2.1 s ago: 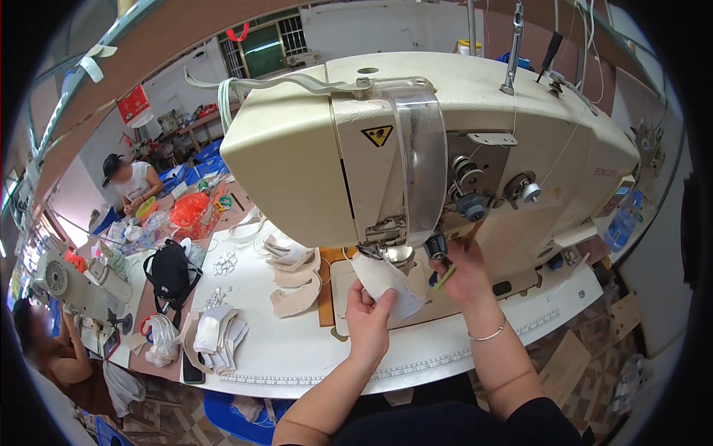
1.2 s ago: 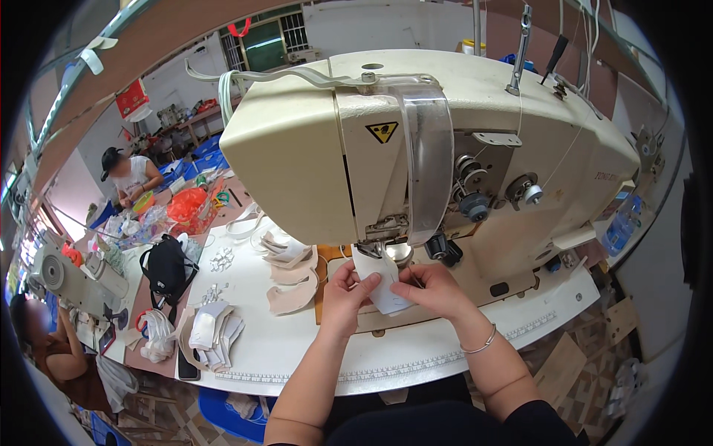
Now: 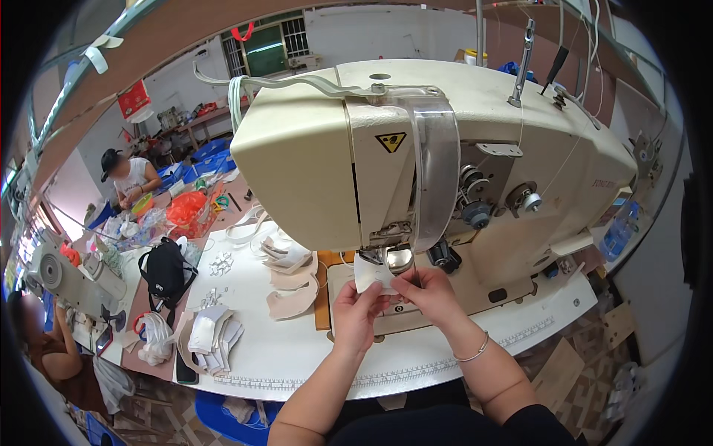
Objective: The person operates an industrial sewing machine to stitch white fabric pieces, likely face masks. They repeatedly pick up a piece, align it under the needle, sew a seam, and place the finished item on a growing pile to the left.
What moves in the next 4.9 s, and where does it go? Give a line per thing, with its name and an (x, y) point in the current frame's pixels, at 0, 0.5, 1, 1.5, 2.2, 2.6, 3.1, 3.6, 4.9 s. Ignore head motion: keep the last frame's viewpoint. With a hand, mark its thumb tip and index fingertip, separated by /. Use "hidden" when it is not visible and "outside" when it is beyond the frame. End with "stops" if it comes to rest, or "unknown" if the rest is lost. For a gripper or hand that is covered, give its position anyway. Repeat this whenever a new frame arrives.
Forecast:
white fabric piece: (373, 274) (370, 268) (372, 265) (366, 263) (357, 266) (354, 268) (352, 267) (346, 265) (369, 282)
left hand: (374, 284)/(372, 280) (369, 270)/(367, 266) (365, 262)/(365, 259) (370, 264)/(365, 256) (359, 264)/(358, 254) (365, 264)/(358, 255) (365, 263)/(359, 253) (362, 260)/(360, 255) (371, 288)/(365, 270)
right hand: (394, 282)/(395, 286) (430, 262)/(434, 264) (425, 265)/(431, 254) (400, 282)/(393, 270) (422, 287)/(414, 275) (638, 196)/(631, 191) (635, 197)/(626, 193) (633, 195)/(622, 192) (581, 249)/(579, 244)

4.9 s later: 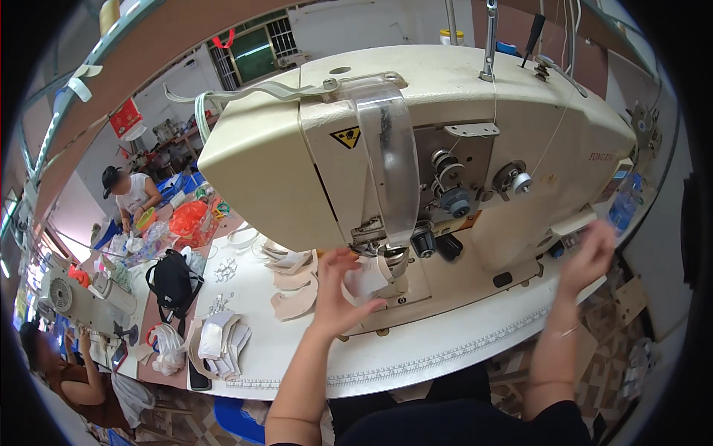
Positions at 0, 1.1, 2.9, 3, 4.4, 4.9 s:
white fabric piece: (368, 277) (361, 255) hidden hidden hidden hidden
white fabric piece: (211, 340) (211, 340) (362, 298) (362, 293) (372, 269) (356, 257)
green-handled thread snips: hidden (426, 296) (406, 290) (410, 289) (418, 293) (427, 302)
left hand: (370, 283)/(362, 264) (358, 262)/(366, 258) (356, 284)/(357, 288) (358, 279)/(359, 283) (365, 282)/(380, 275) (357, 258)/(364, 256)
right hand: (585, 229)/(583, 224) (401, 285)/(400, 290) (384, 296)/(385, 293) (386, 292)/(386, 291) (396, 279)/(392, 286) (407, 288)/(400, 293)

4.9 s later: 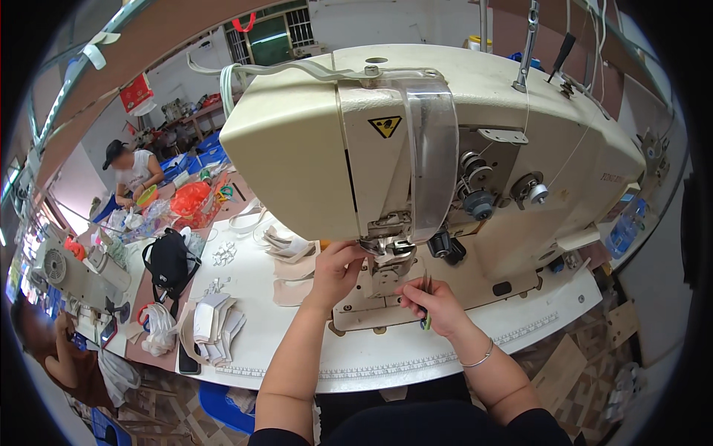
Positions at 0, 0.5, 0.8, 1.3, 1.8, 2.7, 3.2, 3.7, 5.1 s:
white fabric piece: (363, 252) (362, 252) (362, 252) (364, 259) (371, 282) (394, 286) (390, 290) (394, 285) (386, 277)
green-handled thread snips: (427, 303) (425, 304) (425, 305) (431, 282) (430, 281) (441, 263) (447, 262) (433, 268) (428, 278)
left hand: (361, 253)/(368, 252) (360, 249)/(363, 250) (361, 250)/(362, 254) (366, 276)/(375, 264) (365, 259)/(360, 248) (374, 275)/(371, 264) (370, 272)/(373, 261) (375, 277)/(369, 265) (384, 284)/(379, 275)

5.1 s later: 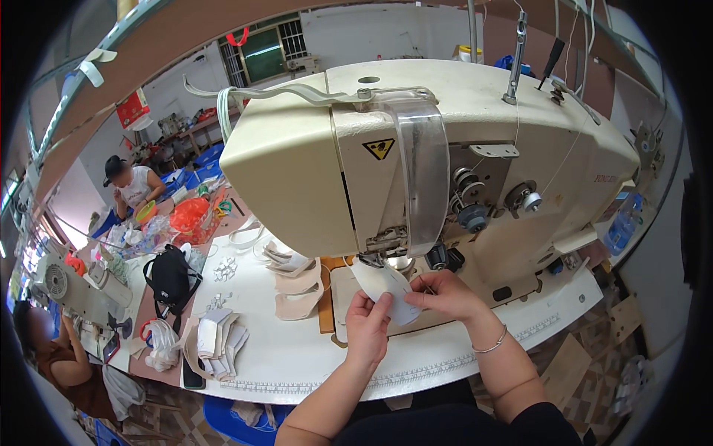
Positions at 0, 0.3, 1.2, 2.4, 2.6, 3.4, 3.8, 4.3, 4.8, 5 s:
white fabric piece: (387, 290) (386, 289) (381, 286) (374, 277) (373, 272) (374, 271) (370, 268) stops
green-handled thread snips: (428, 288) (426, 287) (421, 295) (417, 281) (422, 279) (439, 274) hidden hidden hidden hidden
left hand: (385, 296)/(379, 286) (384, 292)/(373, 280) (381, 302)/(377, 295) (377, 282)/(371, 274) (375, 276)/(368, 267) (372, 269)/(371, 257) (377, 271)/(368, 256) (370, 263)/(365, 251) (362, 248)/(365, 253) (362, 249)/(363, 254)
right hand: (409, 300)/(412, 299) (406, 301)/(410, 299) (398, 301)/(401, 301) (395, 285)/(394, 289) (406, 280)/(408, 281) (424, 267)/(427, 260) (416, 274)/(414, 267) (402, 285)/(394, 271) stops

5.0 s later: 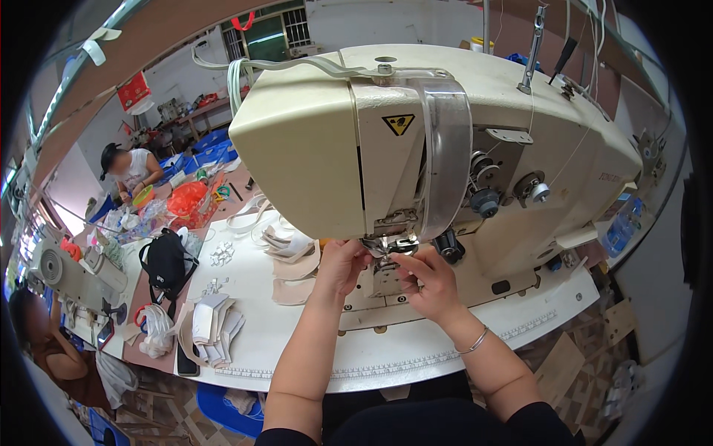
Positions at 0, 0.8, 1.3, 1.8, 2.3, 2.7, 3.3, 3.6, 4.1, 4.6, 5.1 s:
white fabric piece: (372, 252) (353, 253) (357, 257) (362, 279) (369, 268) (375, 261) (356, 250) (353, 246) (301, 238) (301, 238) hidden
white fabric piece: (203, 322) (203, 322) (203, 322) (203, 322) (203, 322) (203, 322) (203, 322) (203, 322) (267, 323) (354, 316) (373, 280)
green-handled thread snips: hidden (449, 273) (436, 287) (444, 267) (420, 281) (415, 290) (422, 301) (415, 305) (406, 316) (399, 309) (418, 287)
left hand: (364, 235)/(365, 240) (368, 259)/(364, 253) (360, 254)/(361, 253) (371, 293)/(378, 290) (373, 289)/(385, 279) (368, 280)/(381, 268) (364, 254)/(365, 242) (363, 255)/(360, 239) (233, 304)/(206, 290) (347, 319)/(346, 316) (373, 262)/(373, 266)
right hand: (406, 272)/(401, 258) (457, 243)/(454, 238) (424, 264)/(423, 262) (428, 252)/(437, 243) (397, 274)/(395, 280) (396, 270)/(392, 277) (403, 284)/(398, 288) (397, 294)/(394, 292) (384, 305)/(382, 304) (377, 313)/(378, 295) (394, 273)/(395, 277)

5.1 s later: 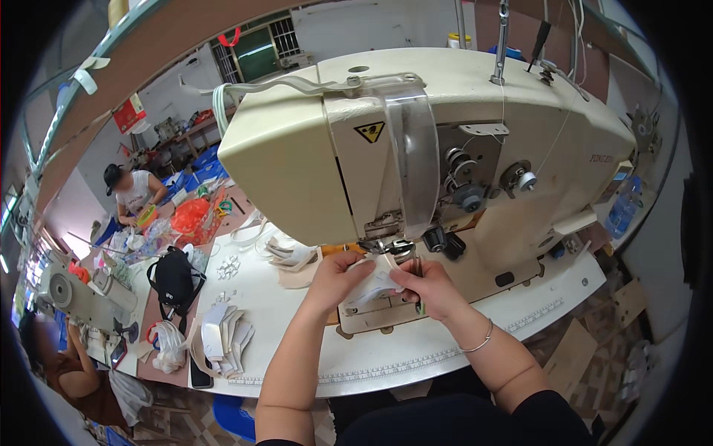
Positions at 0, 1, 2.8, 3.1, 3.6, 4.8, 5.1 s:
white fabric piece: (373, 282) (380, 269) (366, 255) (366, 256) (364, 259) (391, 289) (392, 289)
green-handled thread snips: (419, 285) (423, 289) (431, 278) (431, 278) (438, 272) (455, 248) (429, 278)
left hand: (372, 264)/(373, 268) (375, 284)/(385, 274) (363, 253)/(361, 257) (362, 252)/(362, 254) (366, 270)/(372, 259) (368, 270)/(368, 263) (367, 272)/(370, 266)
right hand: (394, 274)/(396, 277) (399, 275)/(400, 280) (427, 238)/(426, 243) (424, 239)/(425, 244) (437, 240)/(431, 240) (437, 237)/(443, 235) (405, 276)/(409, 276)

